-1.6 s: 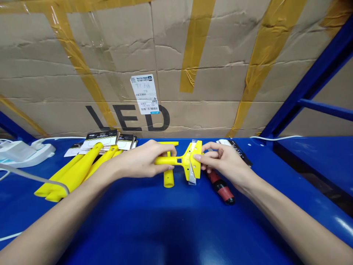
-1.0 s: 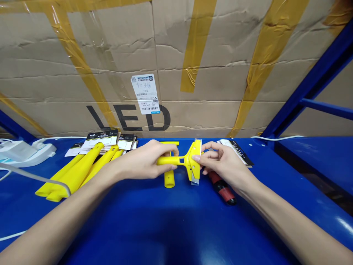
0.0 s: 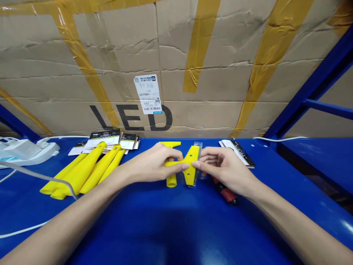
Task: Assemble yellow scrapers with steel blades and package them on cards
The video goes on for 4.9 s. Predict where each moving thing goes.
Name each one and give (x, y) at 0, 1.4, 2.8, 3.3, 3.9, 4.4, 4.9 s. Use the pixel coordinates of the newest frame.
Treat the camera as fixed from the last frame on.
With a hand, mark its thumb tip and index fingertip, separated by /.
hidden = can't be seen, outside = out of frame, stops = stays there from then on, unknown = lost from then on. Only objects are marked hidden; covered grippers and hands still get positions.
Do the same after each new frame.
yellow scraper: (170, 163) (165, 164) (159, 174) (160, 174) (159, 173) (154, 170) (151, 167)
yellow clamp plate: (191, 166) (182, 170) (184, 175) (185, 174) (185, 174) (179, 168) (175, 165)
steel scraper blade: (197, 166) (187, 172) (191, 179) (191, 177) (191, 176) (185, 170) (181, 166)
left hand: (190, 167)/(173, 171) (181, 170)/(163, 174) (186, 173)/(164, 178) (186, 173)/(170, 181) (185, 171)/(169, 178) (178, 167)/(159, 172) (175, 165)/(157, 170)
right hand: (189, 167)/(193, 166) (203, 166)/(202, 170) (193, 167)/(191, 173) (192, 168)/(183, 164) (192, 167)/(182, 160) (196, 164)/(187, 156) (195, 169)/(195, 172)

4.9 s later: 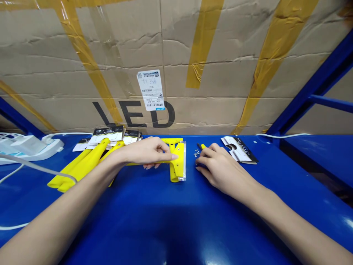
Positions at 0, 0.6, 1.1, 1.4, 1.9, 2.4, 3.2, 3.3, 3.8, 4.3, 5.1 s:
yellow scraper: (156, 162) (159, 165) (157, 164) (159, 162) (174, 158) (177, 159) (179, 161) (178, 161) (179, 160) (156, 166) (161, 170)
yellow clamp plate: (179, 160) (184, 161) (182, 159) (185, 154) (198, 157) (201, 157) (200, 156) (201, 156) (201, 155) hidden hidden
steel scraper blade: (184, 161) (190, 162) (189, 159) (191, 155) (206, 158) (207, 158) (207, 157) (208, 157) (208, 156) (183, 134) (182, 136)
left hand: (178, 160)/(161, 165) (187, 163)/(167, 167) (184, 159)/(165, 167) (184, 156)/(168, 165) (197, 160)/(191, 148) (184, 163)/(204, 162) (186, 164)/(205, 167) (186, 164)/(205, 167) (186, 163)/(203, 166) (177, 147)/(174, 139) (177, 150)/(173, 142)
right hand: (198, 165)/(198, 167) (192, 162)/(189, 165) (198, 169)/(182, 166) (199, 157)/(190, 153) (195, 154)/(199, 160) (198, 153)/(201, 158) (199, 151)/(203, 158) (199, 151)/(202, 157) (201, 146)/(202, 156) (219, 150)/(209, 147) (205, 151)/(200, 152)

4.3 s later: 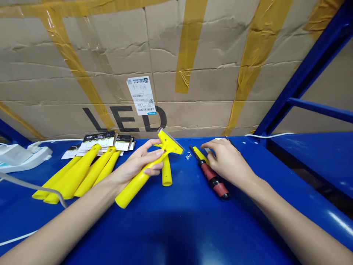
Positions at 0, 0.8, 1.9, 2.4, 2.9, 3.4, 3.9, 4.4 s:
yellow scraper: (147, 172) (152, 174) (150, 173) (150, 174) (153, 180) (151, 181) (147, 174) (149, 176)
steel scraper blade: (173, 138) (172, 140) (170, 139) (171, 141) (179, 147) (180, 148) (170, 140) (172, 144)
left hand: (167, 152)/(165, 143) (168, 154)/(164, 146) (165, 153)/(161, 145) (167, 155)/(162, 147) (173, 161)/(168, 153) (174, 165)/(170, 156) (165, 155)/(163, 147) (168, 158)/(164, 148)
right hand: (210, 152)/(201, 150) (196, 154)/(192, 155) (195, 161)/(197, 168) (193, 169)/(187, 168) (194, 159)/(197, 160) (188, 160)/(195, 159) (189, 157)/(190, 160) (194, 171)/(194, 178)

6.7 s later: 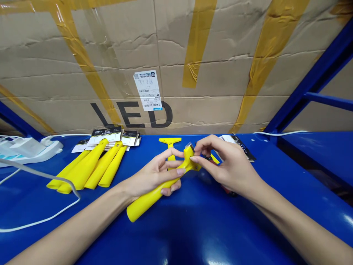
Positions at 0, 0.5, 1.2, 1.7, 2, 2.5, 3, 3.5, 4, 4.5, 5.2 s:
yellow scraper: (162, 188) (161, 189) (157, 179) (154, 175) (157, 175) (157, 174) (155, 174) (155, 175) (157, 179) (157, 176) (157, 175)
steel scraper blade: (192, 149) (194, 150) (188, 144) (179, 140) (180, 141) (179, 140) (174, 140) (175, 140) (175, 142) (172, 140) (172, 136)
red and black screwdriver: (226, 188) (226, 188) (226, 188) (213, 167) (230, 150) (229, 145) (230, 151) (230, 153) (224, 157) (222, 149) (222, 147)
left hand: (188, 171)/(184, 162) (187, 171)/(183, 162) (182, 157)/(176, 150) (175, 151)/(172, 142) (176, 152)/(171, 144) (175, 152)/(169, 144) (171, 151)/(167, 144) (172, 151)/(168, 144) (176, 153)/(169, 147) (175, 151)/(166, 146) (178, 149)/(165, 143)
right hand: (195, 157)/(198, 154) (189, 159)/(193, 148) (200, 145)/(207, 139) (215, 172)/(227, 172) (226, 145)/(227, 141) (227, 145)/(223, 140) (225, 151)/(222, 147) (222, 153)/(221, 148) (227, 145)/(226, 145) (231, 143)/(228, 143) (233, 139)/(233, 144)

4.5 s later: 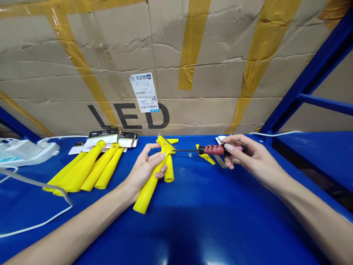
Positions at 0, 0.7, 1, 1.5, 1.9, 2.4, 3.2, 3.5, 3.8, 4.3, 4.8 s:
right hand: (224, 144)/(222, 144) (226, 140)/(227, 146) (229, 143)/(230, 138) (230, 138)/(231, 146) (232, 137)/(235, 143) (227, 146)/(226, 144) (227, 143)/(229, 144) (226, 145)/(226, 141) (227, 145)/(227, 141) (230, 141)/(228, 144) (226, 146)/(222, 136)

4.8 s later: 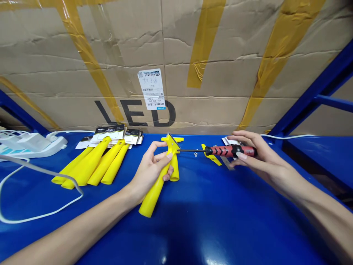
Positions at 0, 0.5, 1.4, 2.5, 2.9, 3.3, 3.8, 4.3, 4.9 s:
red and black screwdriver: (222, 151) (222, 150) (232, 148) (227, 150) (227, 151) (225, 149) (222, 152) stops
right hand: (237, 148)/(232, 137) (231, 153)/(228, 144) (238, 152)/(240, 144) (246, 139)/(241, 142) (242, 140)/(236, 143) (239, 144)/(233, 142) (239, 143)/(232, 142) (238, 150)/(236, 131) (240, 143)/(231, 142)

